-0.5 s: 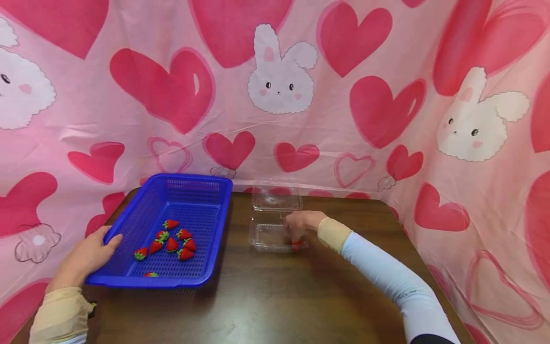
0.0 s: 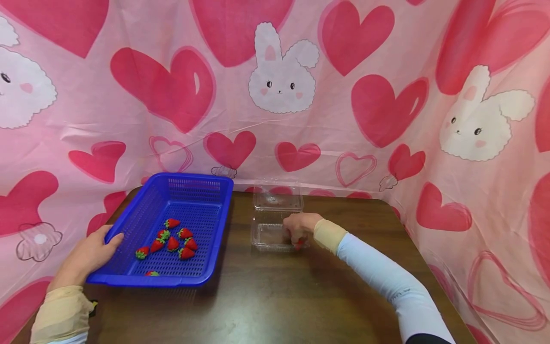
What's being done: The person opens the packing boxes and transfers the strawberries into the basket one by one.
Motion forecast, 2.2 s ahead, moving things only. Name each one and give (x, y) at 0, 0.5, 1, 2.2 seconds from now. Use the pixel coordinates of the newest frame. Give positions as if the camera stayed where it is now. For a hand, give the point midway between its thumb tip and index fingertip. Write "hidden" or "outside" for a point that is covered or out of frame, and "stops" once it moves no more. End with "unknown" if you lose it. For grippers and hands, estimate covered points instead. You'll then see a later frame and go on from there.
red strawberry with green top: (299, 243) (283, 226) (267, 204) hidden
right hand: (297, 244) (280, 228) (262, 210) unknown

